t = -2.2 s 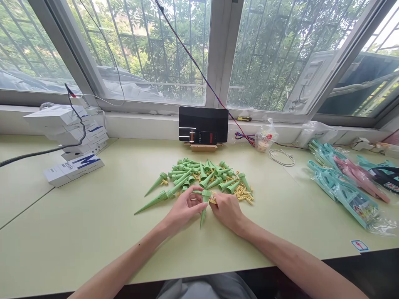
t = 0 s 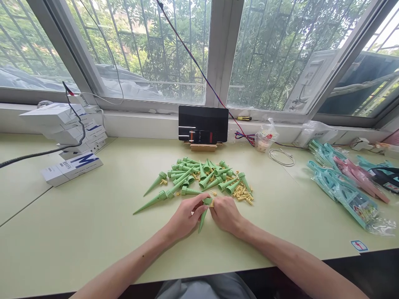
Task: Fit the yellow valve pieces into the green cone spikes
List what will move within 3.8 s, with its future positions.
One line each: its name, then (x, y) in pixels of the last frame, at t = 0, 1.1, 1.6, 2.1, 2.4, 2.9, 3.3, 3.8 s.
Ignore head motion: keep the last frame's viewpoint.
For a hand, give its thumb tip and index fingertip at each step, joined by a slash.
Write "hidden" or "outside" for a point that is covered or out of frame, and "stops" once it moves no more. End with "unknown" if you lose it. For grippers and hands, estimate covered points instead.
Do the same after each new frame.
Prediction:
green cone spike: (204, 211) (210, 202) (211, 203) (212, 205) (210, 208) (209, 201) (209, 197) (208, 198)
left hand: (206, 205)/(212, 198) (205, 206)/(210, 200) (207, 207)/(215, 199) (210, 214)/(216, 200) (209, 212)/(215, 202) (206, 212)/(219, 208) (206, 206)/(205, 203) (208, 209)/(202, 212)

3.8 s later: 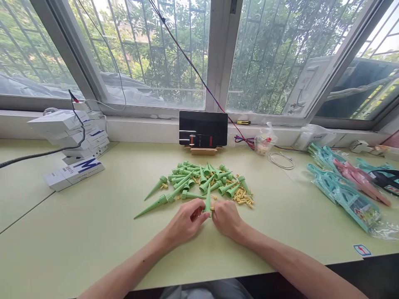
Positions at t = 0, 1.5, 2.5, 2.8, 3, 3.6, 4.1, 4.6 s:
green cone spike: (208, 202) (214, 213) (210, 213) (209, 214) (210, 214) (208, 214) (207, 212) (210, 206)
left hand: (209, 213)/(202, 217) (197, 212)/(213, 206) (207, 219)/(212, 207) (207, 220)/(211, 207) (208, 220)/(211, 206) (206, 217)/(212, 204) (205, 213)/(211, 204) (205, 213)/(213, 203)

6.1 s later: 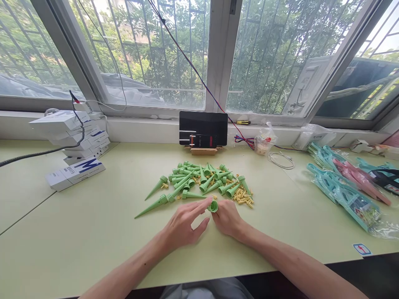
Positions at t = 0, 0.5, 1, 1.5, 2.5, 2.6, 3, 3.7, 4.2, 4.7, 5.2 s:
green cone spike: (213, 206) (210, 207) (209, 203) (210, 201) (215, 210) (215, 210) (214, 204) (208, 204) (207, 207) (206, 211) (206, 213)
left hand: (205, 219)/(214, 200) (207, 219)/(214, 207) (206, 216)/(207, 220) (204, 213)/(212, 205) (199, 210)/(218, 207) (199, 210)/(218, 207) (204, 211)/(217, 199) (208, 215)/(211, 193) (211, 209)/(208, 199) (208, 203)/(210, 201) (209, 205)/(208, 201)

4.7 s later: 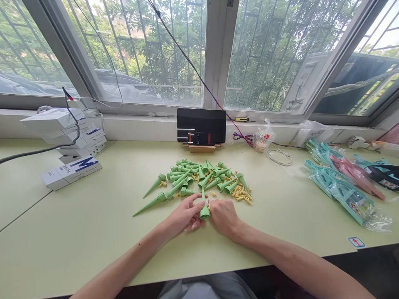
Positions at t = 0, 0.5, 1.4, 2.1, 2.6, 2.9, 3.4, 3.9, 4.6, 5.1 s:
green cone spike: (204, 208) (204, 210) (205, 209) (205, 209) (205, 211) (205, 210) (204, 209) (202, 201) (202, 199) (204, 197)
right hand: (211, 208)/(213, 213) (211, 210)/(212, 213) (211, 212)/(212, 215) (210, 211)/(212, 215) (209, 215)/(211, 216) (210, 212)/(211, 215) (210, 211)/(211, 215) (210, 205)/(211, 210) (202, 206)/(204, 209) (200, 207)/(207, 211)

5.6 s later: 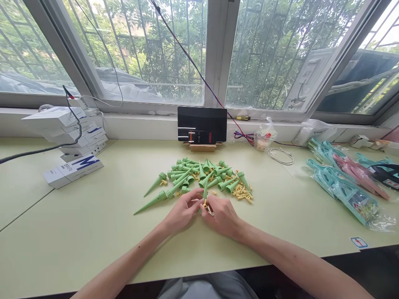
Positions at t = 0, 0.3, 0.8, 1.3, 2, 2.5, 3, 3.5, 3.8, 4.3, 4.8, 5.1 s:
green cone spike: (205, 196) (204, 196) (204, 197) (202, 196) (198, 208) stops
yellow valve body: (205, 204) (205, 205) (205, 205) (204, 201) (202, 212) (203, 213) (203, 213) (203, 213) (203, 213) (203, 213) (204, 215) (204, 217)
small yellow valve plug: hidden hidden hidden hidden hidden hidden (206, 195) (205, 196) (206, 195) (211, 189) (213, 187) (214, 186)
left hand: (205, 200)/(208, 191) (207, 201)/(213, 196) (207, 201)/(213, 194) (204, 198)/(208, 192) (199, 201)/(202, 195) (199, 194)/(198, 195) (201, 198)/(203, 199) (200, 196)/(201, 203) (200, 197)/(202, 204) (199, 195)/(198, 203) (206, 208)/(206, 200) (203, 209)/(208, 198)
right hand: (204, 205)/(208, 212) (205, 206)/(207, 212) (205, 207)/(207, 212) (204, 203)/(205, 207) (216, 191)/(212, 188) (215, 193)/(210, 190) (209, 198)/(203, 195) (207, 199)/(204, 195) (208, 197)/(206, 196) (212, 190)/(212, 191) (214, 188)/(215, 187) (214, 188)/(215, 188)

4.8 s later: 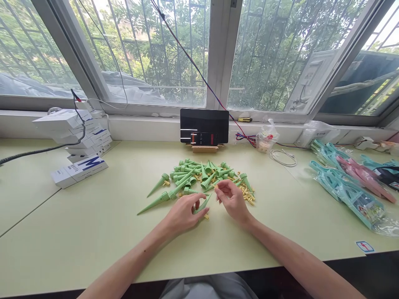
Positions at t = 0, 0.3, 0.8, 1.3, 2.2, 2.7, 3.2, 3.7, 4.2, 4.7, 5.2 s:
green cone spike: (202, 207) (202, 207) (194, 194) (195, 194) (198, 199) (199, 200) stops
yellow valve body: (206, 216) (206, 218) (200, 196) (200, 194) (203, 195) stops
small yellow valve plug: (216, 188) (217, 187) (215, 188) (210, 194) (207, 195) stops
left hand: (208, 209)/(208, 201) (205, 210)/(210, 199) (197, 193)/(200, 184) (197, 191)/(199, 187) (200, 193)/(203, 189) (199, 193)/(205, 189) (199, 194)/(205, 189) (200, 194)/(204, 189) (200, 195)/(205, 190) stops
right hand: (216, 189)/(218, 188) (217, 189)/(217, 189) (216, 190)/(216, 189) (212, 195)/(210, 196) (210, 196)/(208, 197) (210, 197)/(208, 195) stops

